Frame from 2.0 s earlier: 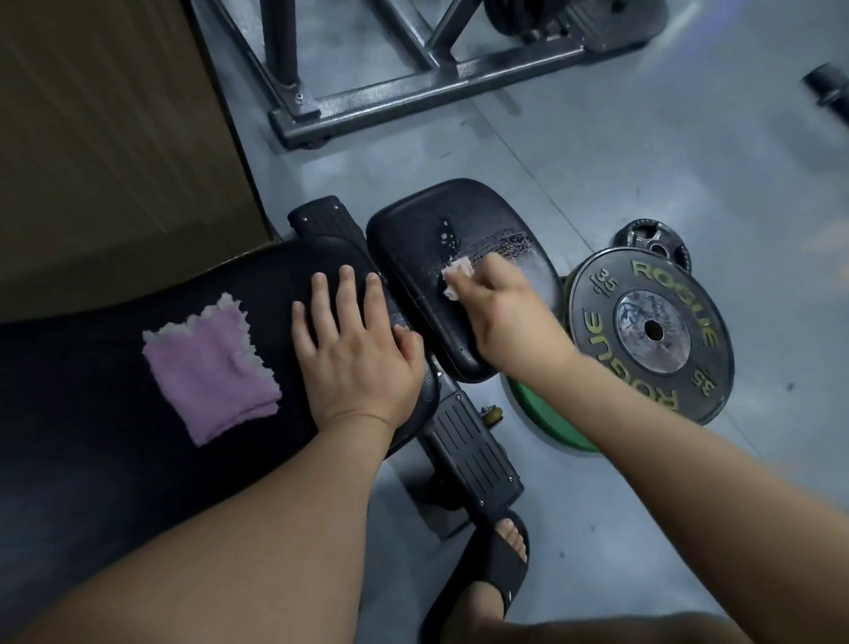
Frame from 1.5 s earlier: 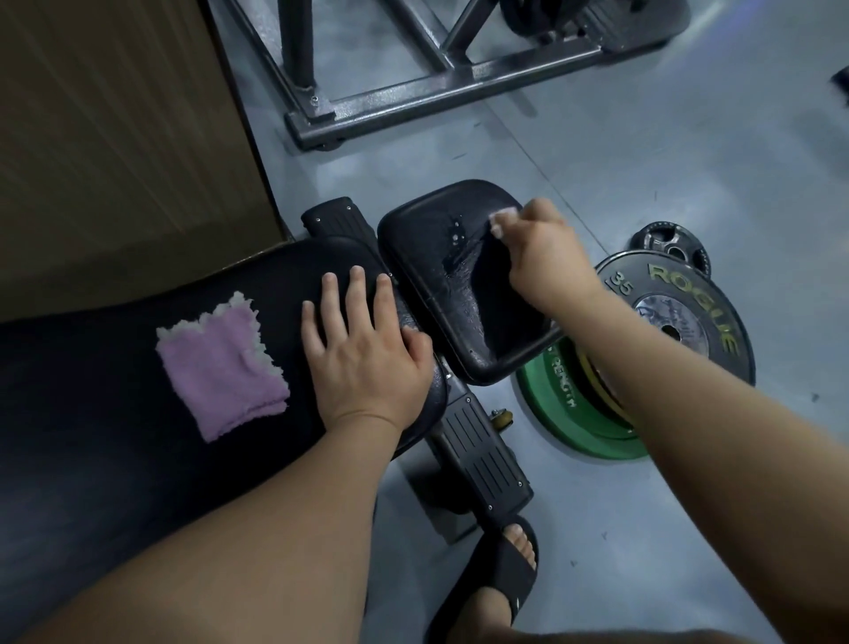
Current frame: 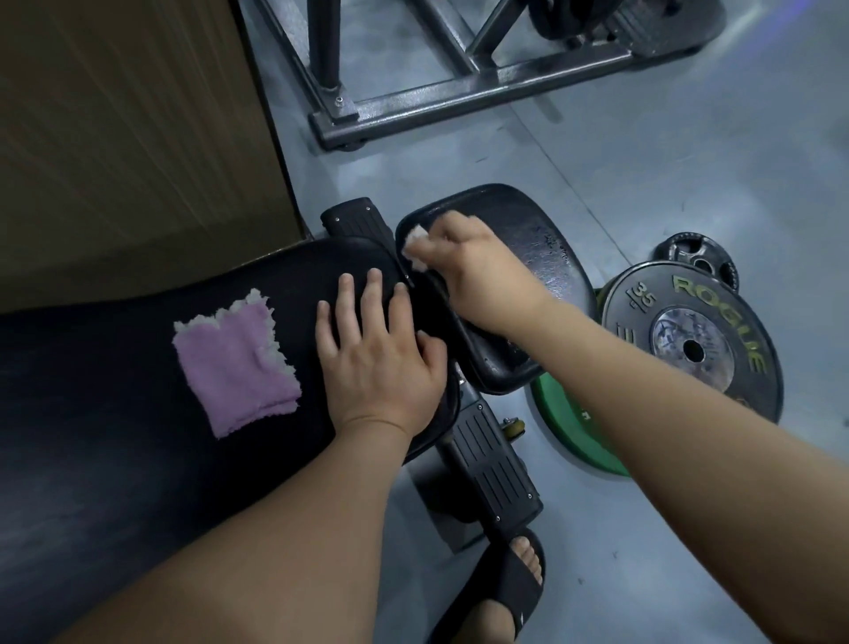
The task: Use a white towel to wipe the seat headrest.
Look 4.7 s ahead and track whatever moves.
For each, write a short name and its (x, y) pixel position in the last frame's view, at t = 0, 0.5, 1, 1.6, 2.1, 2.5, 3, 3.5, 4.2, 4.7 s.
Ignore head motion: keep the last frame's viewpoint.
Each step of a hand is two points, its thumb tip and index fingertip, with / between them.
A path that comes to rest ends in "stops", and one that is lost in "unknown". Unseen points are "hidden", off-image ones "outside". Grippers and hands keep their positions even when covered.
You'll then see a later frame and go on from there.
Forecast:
white towel: (417, 246) (452, 262) (538, 307) (552, 315) (543, 311) (550, 265) (508, 266) (505, 346) (508, 347) (588, 355)
right hand: (439, 258)/(412, 252) (477, 281)/(450, 262) (561, 258)/(548, 274) (561, 307)/(579, 302) (559, 303)/(547, 293) (574, 288)/(562, 278) (545, 290)/(517, 273) (534, 355)/(514, 346) (532, 374)/(516, 353) (581, 368)/(589, 356)

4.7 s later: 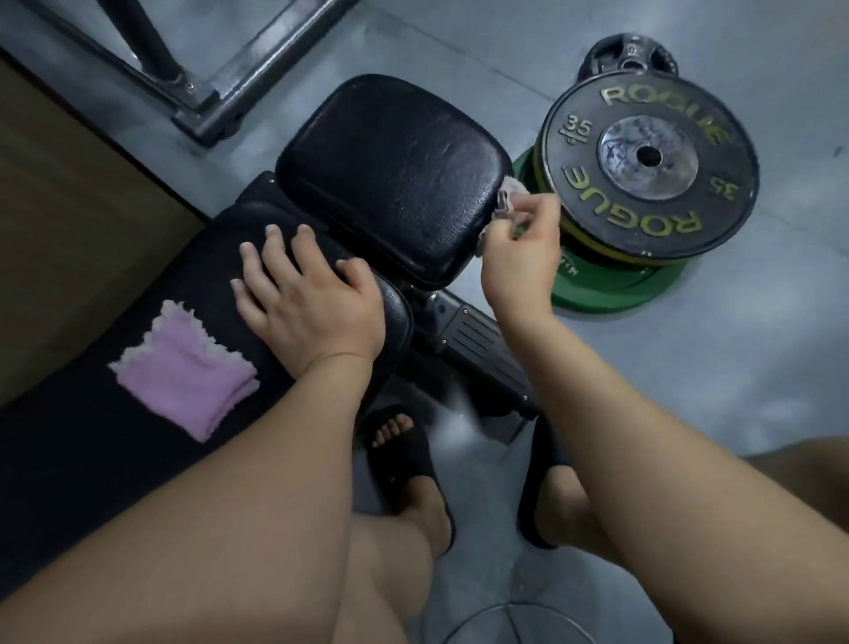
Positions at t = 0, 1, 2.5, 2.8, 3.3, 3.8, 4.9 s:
white towel: (507, 202) (450, 287) (515, 159) (467, 114) (406, 78) (387, 69) hidden
right hand: (507, 218)/(507, 203) (466, 278)/(475, 273) (502, 153)/(506, 152) (461, 97)/(475, 130) (391, 65)/(414, 102) (377, 74)/(414, 85) (287, 124)/(309, 125)

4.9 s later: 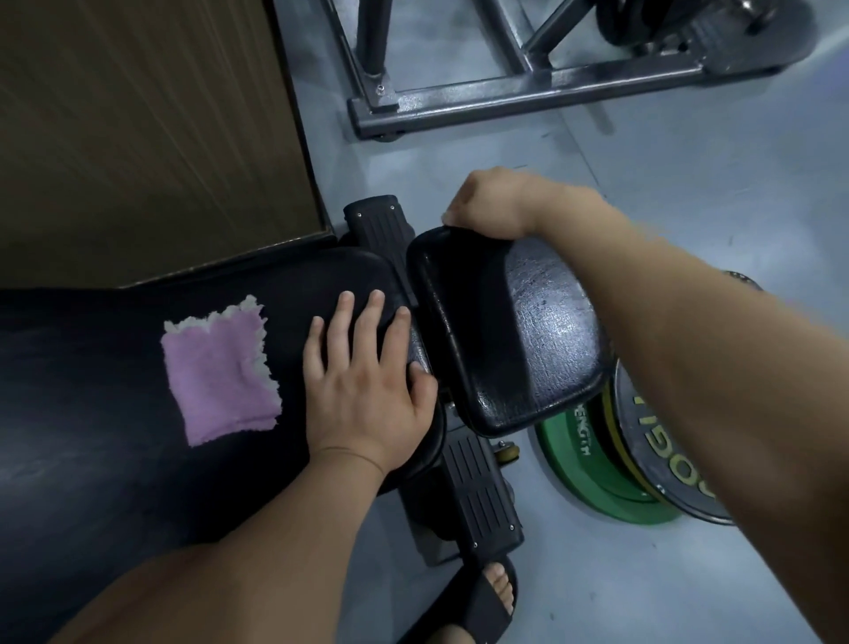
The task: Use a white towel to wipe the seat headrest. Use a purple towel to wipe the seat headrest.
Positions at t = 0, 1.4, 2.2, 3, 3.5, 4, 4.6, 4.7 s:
white towel: hidden (525, 236) (511, 334) (313, 292) stops
purple towel: (222, 373) (222, 373) (222, 373) (229, 382) (382, 412) (535, 452) (537, 402) (531, 396)
left hand: (410, 362)/(394, 309) (410, 366)/(394, 315) (331, 370)/(345, 362) (180, 360)/(188, 359) (350, 386)/(387, 367) (532, 450)/(512, 445) (442, 382)/(445, 369) (440, 397)/(438, 362)
right hand: (449, 218)/(464, 223) (538, 281)/(519, 265) (526, 378)/(513, 393) (333, 357)/(321, 338) (427, 442)/(455, 356) (577, 482)/(575, 494) (545, 421)/(549, 420) (528, 430)/(541, 425)

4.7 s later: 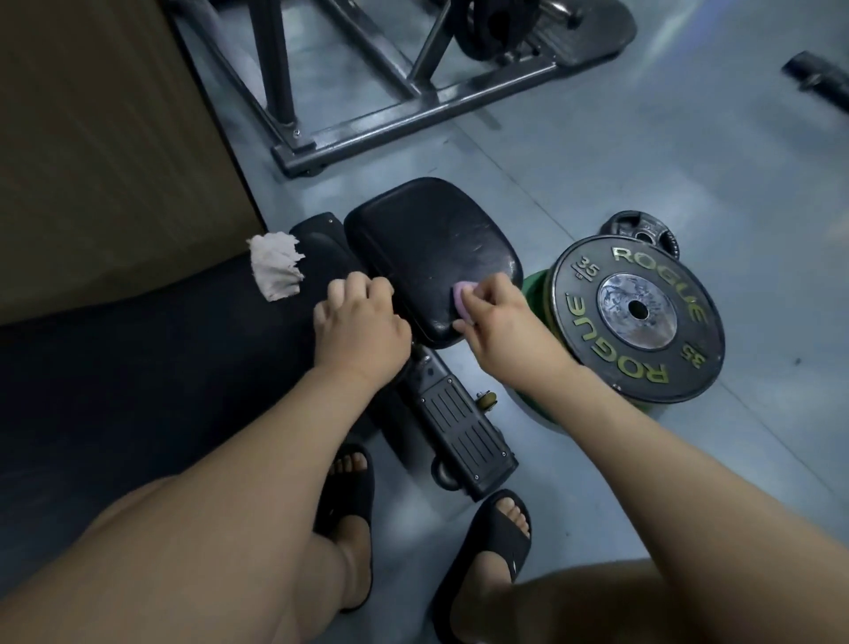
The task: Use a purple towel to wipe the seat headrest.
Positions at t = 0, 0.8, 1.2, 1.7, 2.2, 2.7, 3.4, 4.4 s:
purple towel: (463, 299) (430, 299) (413, 313) (390, 276) (436, 272) (433, 328) (476, 302) (516, 300)
left hand: (392, 312)/(385, 290) (387, 317)/(377, 302) stops
right hand: (465, 319)/(473, 313) (433, 297)/(434, 298) (428, 314)/(412, 315) (408, 276)/(390, 283) (450, 279)/(433, 270) (453, 336)/(431, 315) (469, 312)/(470, 291) (520, 300)/(501, 312)

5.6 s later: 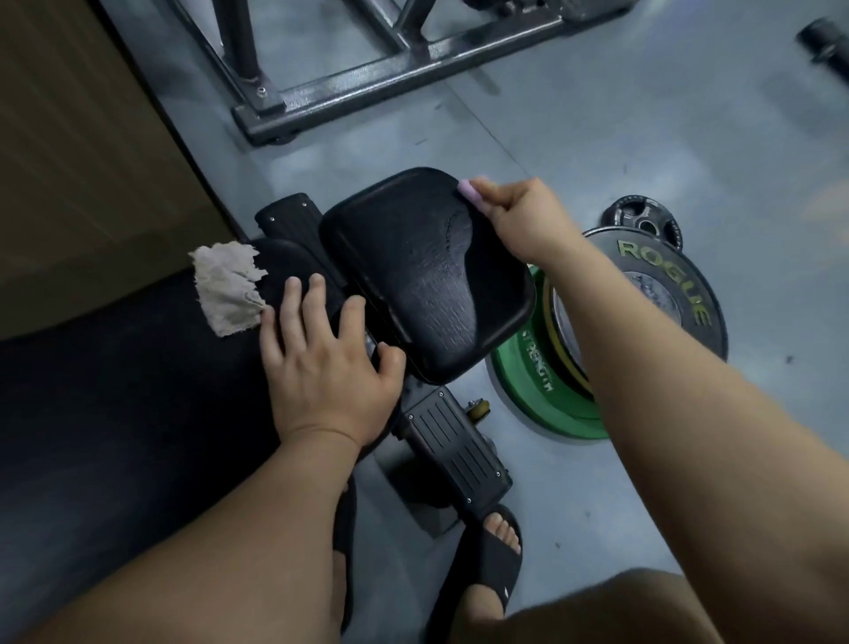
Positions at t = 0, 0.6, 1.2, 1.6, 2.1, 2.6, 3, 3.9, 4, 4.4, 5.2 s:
purple towel: (472, 195) (496, 244) (475, 235) (448, 257) (441, 261) (411, 276) (421, 222) (456, 186) (462, 196) (397, 165) (413, 178)
right hand: (460, 192)/(462, 188) (492, 250)/(491, 253) (471, 244)/(462, 233) (453, 264)/(438, 251) (436, 271)/(425, 245) (421, 283)/(397, 267) (424, 227)/(414, 223) (468, 201)/(444, 183) (473, 207)/(456, 193) (416, 178)/(391, 176) (419, 186)/(418, 188)

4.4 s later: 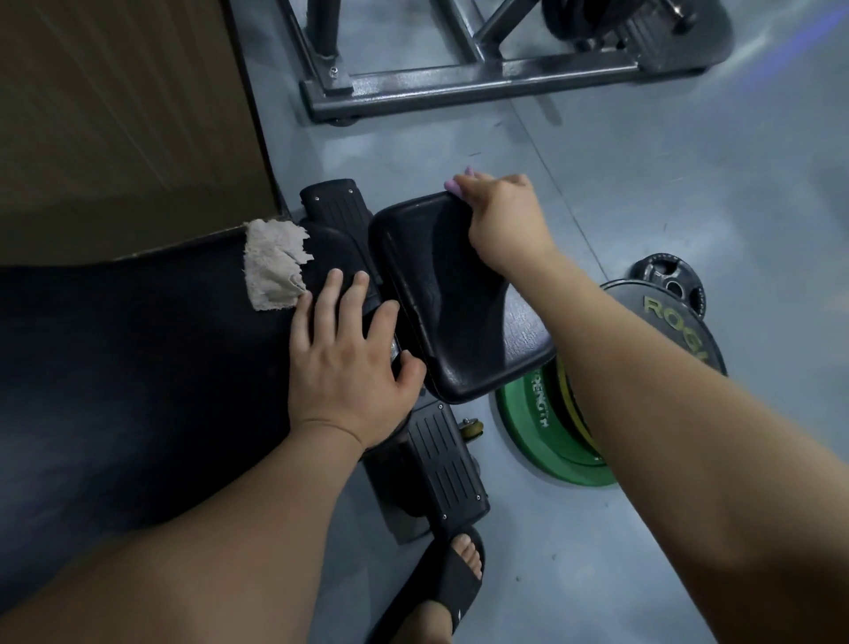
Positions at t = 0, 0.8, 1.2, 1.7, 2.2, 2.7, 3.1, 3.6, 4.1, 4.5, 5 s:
purple towel: (459, 182) (473, 199) (465, 195) (395, 209) (408, 275) (422, 288) (404, 219) (436, 206) (456, 272) (463, 262) (484, 201)
left hand: (403, 352)/(385, 304) (403, 351)/(384, 305) (404, 352)/(387, 306) (405, 354)/(385, 308) (403, 353)/(381, 311) (404, 354)/(385, 314) stops
right hand: (474, 198)/(450, 190) (477, 208)/(474, 209) (468, 196)/(466, 204) (411, 224)/(390, 207) (408, 295)/(381, 283) (429, 305)/(396, 289) (397, 221)/(388, 211) (442, 228)/(428, 208) (467, 287)/(449, 262) (469, 277)/(454, 252) (491, 208)/(477, 199)

